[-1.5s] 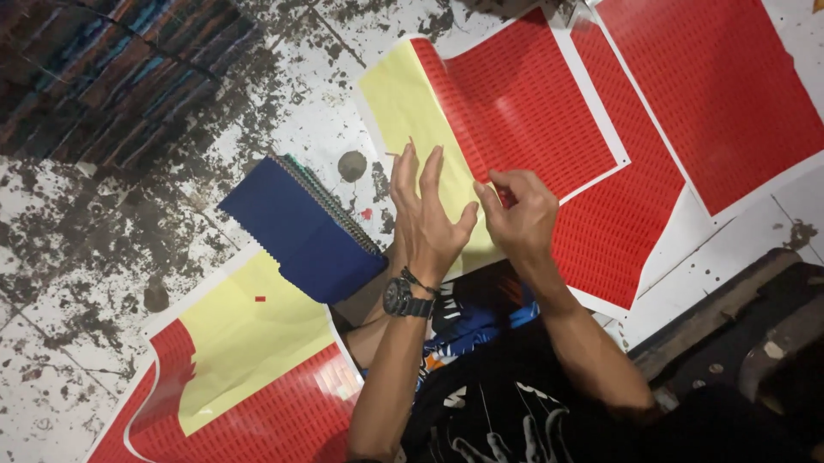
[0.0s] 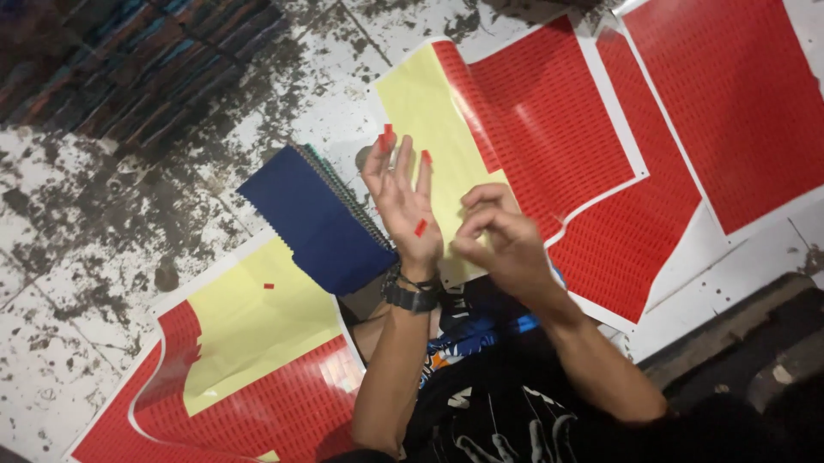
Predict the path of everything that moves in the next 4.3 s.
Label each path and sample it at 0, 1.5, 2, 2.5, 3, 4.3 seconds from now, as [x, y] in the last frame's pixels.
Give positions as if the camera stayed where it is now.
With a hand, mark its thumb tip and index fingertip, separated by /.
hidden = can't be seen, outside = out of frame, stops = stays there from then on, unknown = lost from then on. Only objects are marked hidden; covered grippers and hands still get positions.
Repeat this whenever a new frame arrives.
small red sticker: hidden [233, 236] [234, 200] [245, 195] [233, 200] hidden
left hand: [387, 177]/[381, 139] [197, 245]/[238, 226] [229, 223]/[210, 211] [251, 218]/[234, 212] [246, 224]/[234, 205] [232, 229]/[221, 212]
right hand: [449, 242]/[457, 231] [250, 227]/[249, 224] [246, 196]/[251, 197] [252, 195]/[262, 193] [267, 178]/[247, 170] [258, 195]/[264, 195]

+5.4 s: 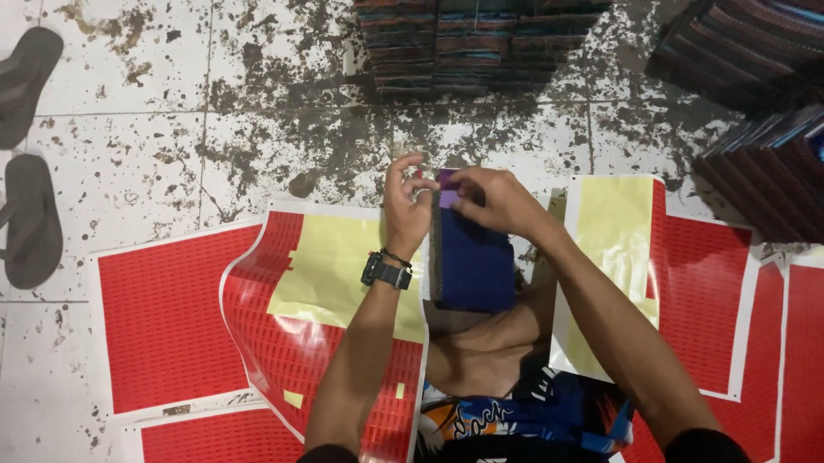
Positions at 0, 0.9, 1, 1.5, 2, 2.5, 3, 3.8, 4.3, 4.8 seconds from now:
small red sticker: hidden hidden hidden hidden hidden [434, 185] [449, 198] [454, 179] [450, 175] [450, 173]
left hand: [422, 196]/[419, 158] [431, 197]/[440, 186] [434, 197]/[445, 183] [436, 194]/[444, 181] [416, 192]/[429, 174] [422, 184]/[429, 160] [440, 186]/[455, 168] [433, 178]/[441, 159] [439, 195]/[445, 182] [441, 194]/[446, 175]
right hand: [457, 205]/[452, 183] [458, 183]/[459, 186] [458, 182]/[459, 184] [462, 176]/[459, 169] [463, 178]/[466, 171] [456, 216]/[460, 201] [460, 199]/[461, 200] [465, 185]/[459, 186] [459, 179]/[455, 179] [469, 173]/[465, 169]

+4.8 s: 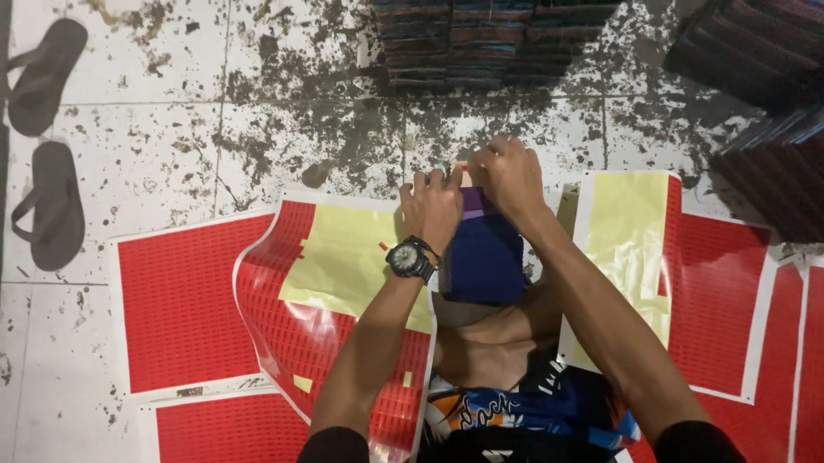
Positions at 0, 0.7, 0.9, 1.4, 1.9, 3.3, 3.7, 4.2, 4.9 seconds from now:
small red sticker: hidden hidden [456, 197] [467, 170] [464, 168] hidden hidden hidden hidden
small red sticker: hidden hidden hidden hidden hidden hidden [453, 198] [466, 172] [462, 167]
left hand: [453, 189]/[458, 170] [465, 155]/[473, 143] [459, 153]/[467, 144] [452, 180]/[451, 172] [455, 189]/[460, 175] [434, 158]/[438, 149] [446, 145]/[474, 131] [434, 162]/[430, 152] [450, 185]/[458, 169]
right hand: [482, 167]/[477, 164] [464, 201]/[458, 195] [465, 198]/[463, 197] [476, 171]/[478, 174] [472, 169]/[473, 172] [479, 172]/[486, 181] [463, 200]/[458, 196] [480, 180]/[476, 183] [468, 176]/[470, 176]

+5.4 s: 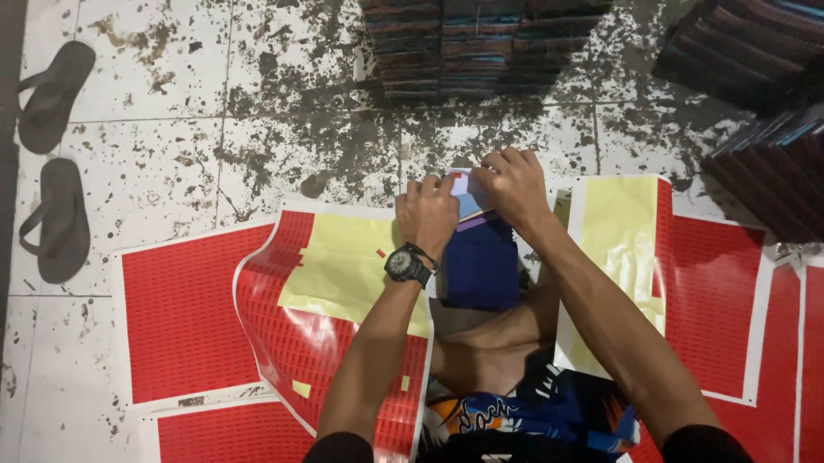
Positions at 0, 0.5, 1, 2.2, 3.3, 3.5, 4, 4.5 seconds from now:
red sticker sheet with yellow backing: [662, 278] [662, 278] [662, 278] [662, 278] [662, 278] [666, 294] [665, 300] [673, 297]
left hand: [446, 194]/[452, 177] [447, 201]/[460, 199] [438, 181]/[454, 180] [450, 211]/[455, 196] [530, 221]/[541, 196] [624, 297]/[648, 280] [654, 329]/[679, 301] [679, 327]/[676, 297]
right hand: [480, 170]/[479, 174] [499, 229]/[484, 201] [482, 198]/[484, 176] [505, 260]/[517, 228] [590, 298]/[611, 255] [669, 309]/[689, 300] [661, 311]/[677, 312] [678, 317]/[682, 312]

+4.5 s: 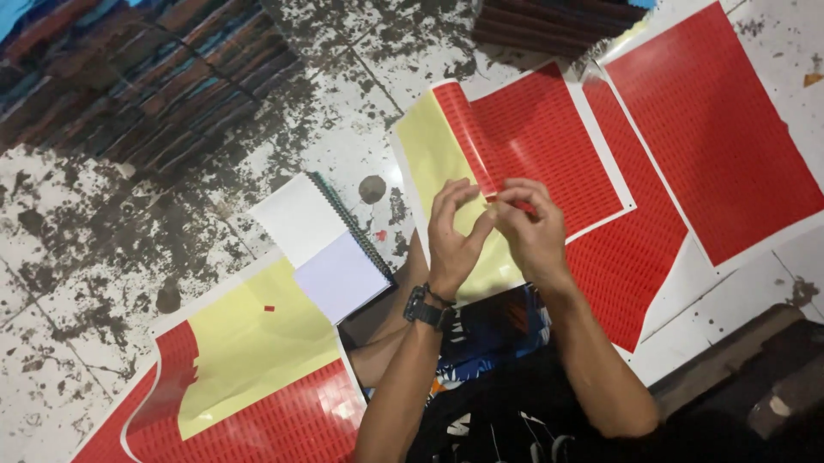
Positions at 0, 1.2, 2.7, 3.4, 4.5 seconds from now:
left hand: [497, 213]/[481, 190] [469, 204]/[424, 173] [481, 217]/[444, 160] [474, 212]/[440, 160] [463, 193]/[417, 155]
right hand: [494, 204]/[497, 196] [477, 194]/[491, 177] [479, 191]/[484, 185] [477, 194]/[483, 190] [478, 187]/[486, 183]

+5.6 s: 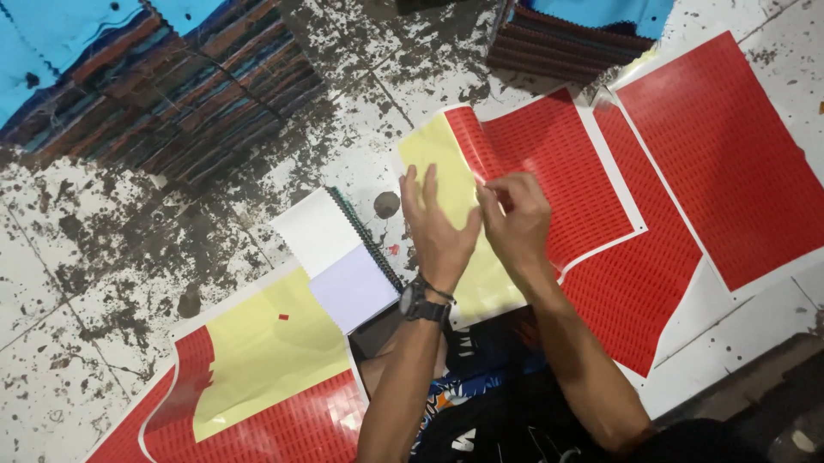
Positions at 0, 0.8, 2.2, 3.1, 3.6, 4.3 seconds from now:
red sticker sheet with yellow backing: [492, 210] [473, 197] stops
small red sticker: hidden [338, 218] [264, 234] hidden hidden hidden
small red sticker: hidden hidden hidden [235, 254] [258, 246] hidden
left hand: [478, 209]/[434, 164] [300, 223]/[336, 216] [269, 254]/[254, 240] [235, 268]/[201, 248] [249, 258]/[221, 235] [271, 253]/[249, 230]
right hand: [478, 188]/[485, 186] [353, 221]/[349, 212] [279, 235]/[279, 235] [288, 232]/[289, 232] [269, 243]/[275, 242] [281, 230]/[284, 229]

